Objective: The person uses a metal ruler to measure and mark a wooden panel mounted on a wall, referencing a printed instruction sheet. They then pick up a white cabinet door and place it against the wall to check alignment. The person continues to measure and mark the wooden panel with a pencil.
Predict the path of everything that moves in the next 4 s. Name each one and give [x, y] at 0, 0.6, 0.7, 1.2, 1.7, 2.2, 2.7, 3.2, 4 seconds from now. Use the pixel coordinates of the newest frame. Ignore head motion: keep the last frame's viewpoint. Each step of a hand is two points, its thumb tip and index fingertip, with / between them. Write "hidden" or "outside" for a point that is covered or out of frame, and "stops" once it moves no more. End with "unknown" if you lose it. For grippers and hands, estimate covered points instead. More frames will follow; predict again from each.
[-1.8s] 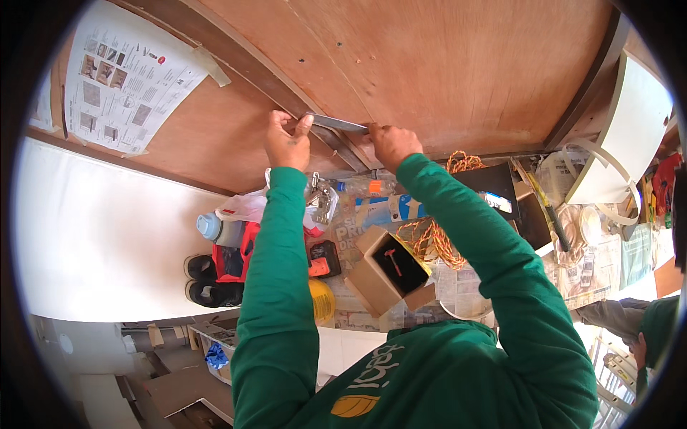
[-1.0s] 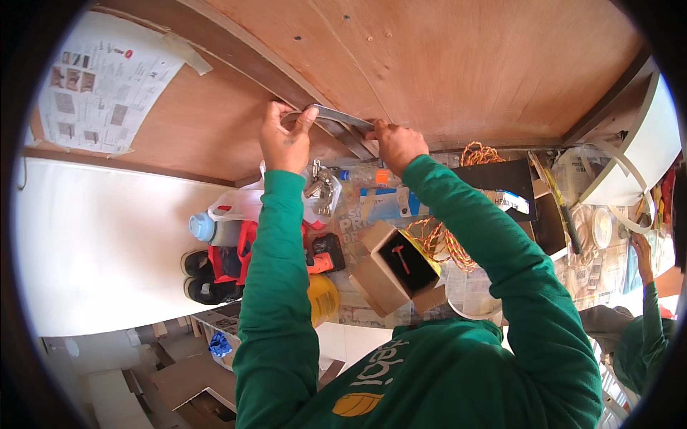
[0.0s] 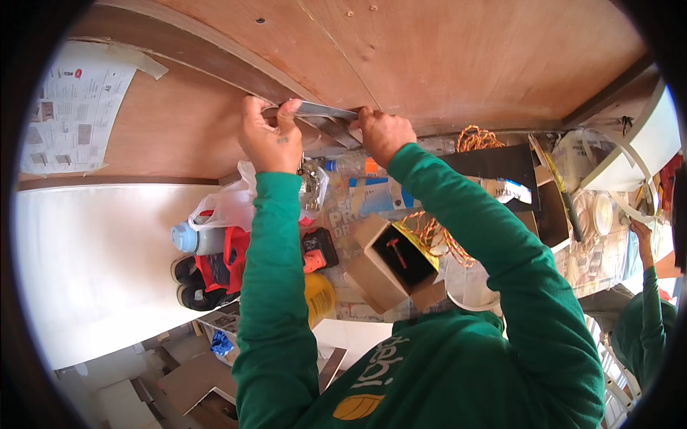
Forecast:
metal ruler: [324, 110] [332, 112] [335, 114] [335, 115] [339, 125] [341, 125] [353, 124] stops
long blue and white packaging strip: [408, 193] [408, 193] [408, 193] [408, 193] [408, 193] [408, 193] [406, 200] [428, 187] [420, 188]
thin curled edge-banding offcut: [269, 110] [280, 113] [282, 116] [282, 112] [285, 122] [284, 116] [293, 110] [295, 108] [293, 116]
left hand: [295, 100]/[270, 106] [305, 102]/[280, 109] [305, 105]/[283, 114] [310, 110]/[290, 118] [314, 116]/[293, 125] [315, 113]/[297, 123] [320, 111]/[300, 121] [318, 111]/[299, 120] [322, 118]/[304, 125]
right hand: [357, 124]/[367, 120] [371, 123]/[374, 117] [370, 127]/[373, 121] [368, 131]/[365, 123] [367, 139]/[374, 132] [376, 138]/[384, 132] [388, 174]/[393, 155] [403, 185]/[402, 179] [392, 134]/[398, 118]

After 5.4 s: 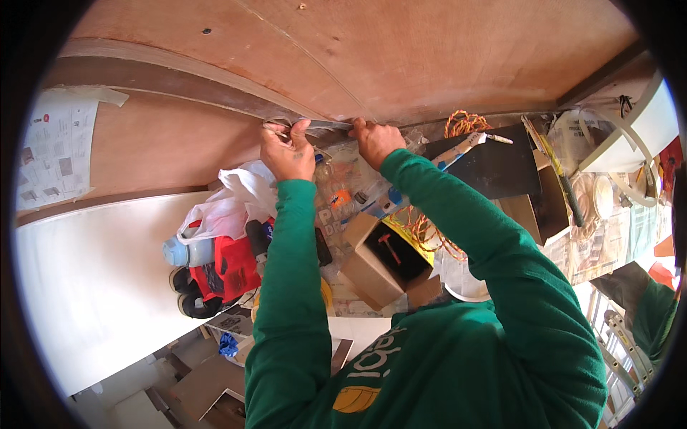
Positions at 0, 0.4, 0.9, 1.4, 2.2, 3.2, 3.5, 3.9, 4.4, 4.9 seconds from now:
metal ruler: [328, 124] [342, 118] [340, 124] [349, 125] [357, 117] [347, 123] [370, 105] [458, 113] [562, 171] [520, 204]
thin curled edge-banding offcut: [275, 121] [269, 129] [275, 129] [277, 135] [245, 142] [248, 148] [251, 167] [263, 181] stops
left hand: [302, 122]/[282, 135] [309, 120]/[290, 126] [310, 125]/[294, 132] [317, 128]/[299, 134] [322, 118]/[306, 125] [322, 120]/[304, 128] [323, 121]/[313, 123] [365, 157]/[363, 152] outside outside
right hand: [355, 134]/[359, 131] [380, 125]/[377, 116] [375, 129]/[376, 122] [383, 129]/[385, 123] [391, 125]/[398, 120] [378, 134]/[386, 130] [412, 106]/[419, 101] [491, 151]/[490, 139] [554, 221]/[552, 216] [535, 246]/[535, 237]

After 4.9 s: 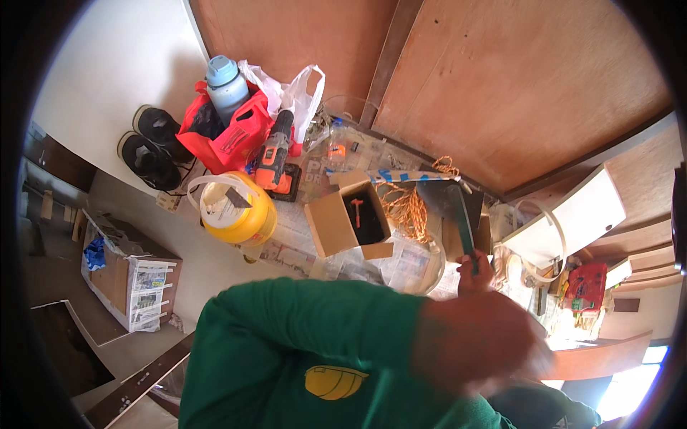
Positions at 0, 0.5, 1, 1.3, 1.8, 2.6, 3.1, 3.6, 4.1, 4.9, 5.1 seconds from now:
metal ruler: [466, 226] [450, 213] [453, 216] [435, 213] [447, 212] [400, 117] [207, 62] outside hidden hidden hidden
left hand: [509, 379]/[521, 366] [410, 225]/[410, 226] [399, 140]/[393, 132] [401, 39]/[377, 24] outside [373, 162]/[371, 179] [175, 102]/[176, 117] outside unknown
right hand: [468, 259]/[467, 256] [461, 246]/[460, 243] [461, 246]/[461, 247] [449, 245]/[451, 243] [450, 242]/[451, 235] [428, 231]/[428, 225] [506, 222]/[507, 220] [393, 25]/[385, 1] unknown

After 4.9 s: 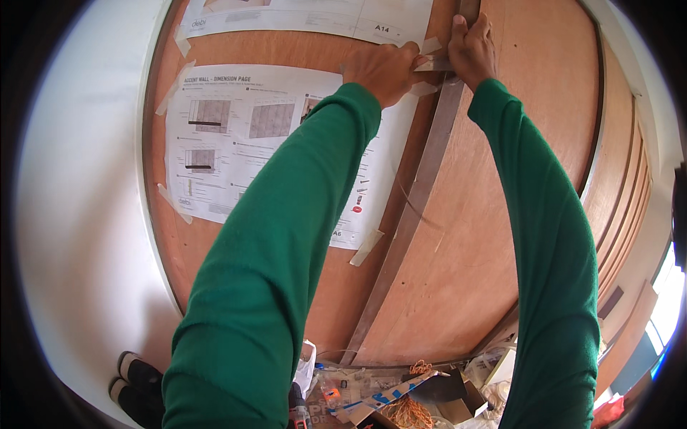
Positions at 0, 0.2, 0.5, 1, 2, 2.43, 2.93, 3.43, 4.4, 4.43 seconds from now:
metal ruler: [432, 63] [434, 56] [437, 56] [425, 53] [436, 55] [425, 48] [425, 53] [426, 57] [422, 59] [414, 57]
long thin edge-banding offcut: [409, 202] [466, 158] [455, 216] [471, 200] [450, 222] [434, 216] [444, 219] [439, 217] [438, 220] [432, 218]
left hand: [421, 62]/[401, 64] [425, 58]/[404, 62] [430, 59]/[410, 60] [414, 57]/[385, 66] [419, 61]/[395, 68] [407, 47]/[378, 53] [409, 51]/[387, 58] [405, 60]/[385, 68] [406, 64]/[392, 57] [404, 65]/[390, 58]
right hand: [458, 17]/[481, 15] [457, 21]/[481, 15] [461, 20]/[487, 12] [465, 23]/[489, 19] [469, 28]/[486, 16] [464, 24]/[473, 22] [459, 31]/[464, 32] [464, 33]/[469, 30] [451, 31]/[466, 15] [450, 32]/[464, 15]

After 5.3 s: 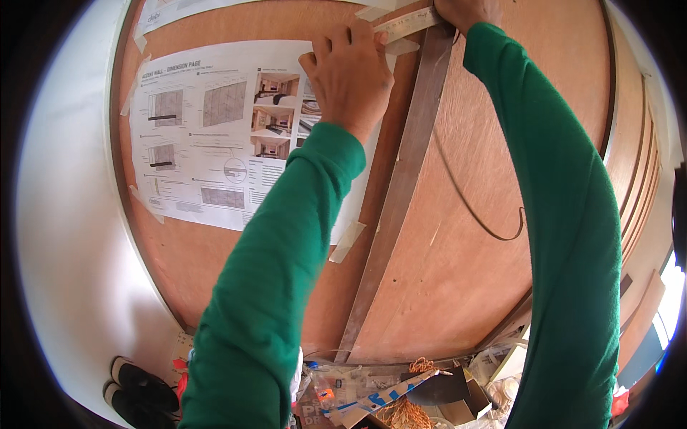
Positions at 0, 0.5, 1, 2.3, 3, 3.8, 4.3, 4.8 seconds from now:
metal ruler: [407, 24] [406, 33] [400, 38] [397, 76] [376, 62] [379, 69] [382, 75] [369, 72]
long thin edge-banding offcut: [457, 189] [424, 200] [433, 200] [444, 215] [425, 224] [450, 194] [456, 197] [448, 193]
left hand: [382, 36]/[365, 35] [390, 56]/[378, 46] [367, 55]/[367, 42] [368, 106]/[369, 83] [345, 91]/[342, 71] [335, 91]/[345, 69] [346, 104]/[353, 80] [323, 101]/[333, 77]
right hand: outside outside outside [430, 2]/outside outside outside outside outside

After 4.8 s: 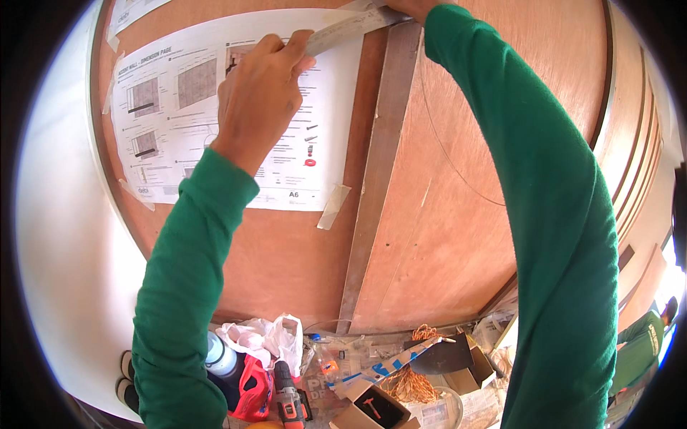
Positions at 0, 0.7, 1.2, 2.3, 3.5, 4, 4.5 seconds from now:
metal ruler: [348, 28] [353, 31] [380, 47] [374, 39] [392, 51] [375, 55] [374, 66]
long thin edge-banding offcut: [444, 150] [443, 150] [456, 148] [459, 138] [480, 135] [446, 122] [414, 99]
left hand: [300, 62]/[308, 37] [310, 63]/[323, 35] [342, 92]/[348, 60] [323, 80]/[333, 50] [357, 110]/[356, 72] [318, 99]/[332, 65] [335, 116]/[344, 81]
right hand: outside outside outside [404, 7]/[438, 10] [404, 4]/[437, 32] [399, 28]/[425, 50] [402, 15]/[429, 40]

